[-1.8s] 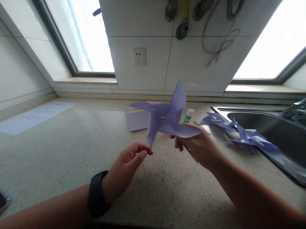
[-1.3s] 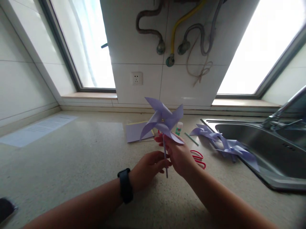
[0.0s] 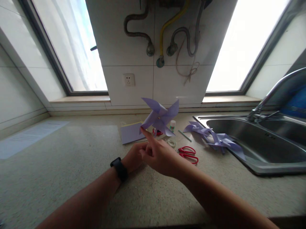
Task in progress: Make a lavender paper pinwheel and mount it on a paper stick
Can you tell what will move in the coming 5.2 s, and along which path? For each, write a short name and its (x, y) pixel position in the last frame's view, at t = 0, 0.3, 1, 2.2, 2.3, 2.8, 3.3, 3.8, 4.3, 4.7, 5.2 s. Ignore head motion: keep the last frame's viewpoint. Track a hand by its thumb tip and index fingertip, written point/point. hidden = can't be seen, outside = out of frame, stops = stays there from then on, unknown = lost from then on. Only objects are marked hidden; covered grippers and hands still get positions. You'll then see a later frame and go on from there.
lavender paper pinwheel on a stick: hidden (160, 115) (160, 119) (159, 115) (163, 120) (165, 119) (167, 118) (166, 123) (167, 125) stops
right hand: (143, 153)/(141, 128) (143, 135)/(148, 111) (180, 113)/(168, 101) (173, 127)/(169, 125) (174, 128)/(172, 126) (176, 127)/(175, 127) (191, 126)/(202, 124) (179, 129)/(176, 125) (175, 133)/(175, 128) (174, 133)/(176, 131) (175, 133)/(177, 132)

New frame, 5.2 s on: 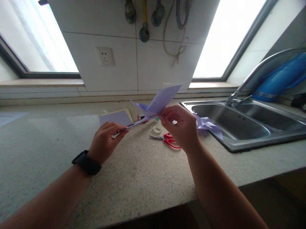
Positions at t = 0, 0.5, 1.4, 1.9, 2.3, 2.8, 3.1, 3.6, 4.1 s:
lavender paper pinwheel on a stick: (153, 110) (149, 114) (156, 125) (158, 132) (158, 132) (157, 131) (156, 130) (155, 128) (156, 118)
left hand: (127, 131)/(127, 130) (134, 137)/(134, 133) (132, 135)/(132, 137) (132, 137)/(131, 140) (132, 138)/(132, 141) (133, 138)/(130, 142) (132, 137)/(131, 141) (133, 136)/(132, 140) (132, 134)/(134, 136)
right hand: (159, 117)/(162, 116) (156, 120)/(156, 120) (173, 113)/(171, 112) unknown

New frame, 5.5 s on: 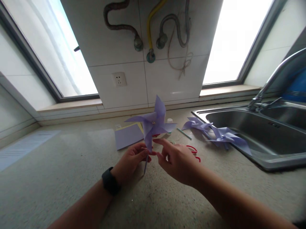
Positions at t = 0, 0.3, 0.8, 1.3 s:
lavender paper pinwheel on a stick: (153, 123) (148, 122) (146, 128) (184, 108)
left hand: (151, 150)/(152, 150) (152, 152)/(153, 149) (161, 161)/(161, 157) (171, 189)/(176, 170)
right hand: (160, 155)/(152, 142) (160, 156)/(155, 147) (167, 177)/(167, 181) (200, 155)/(198, 156)

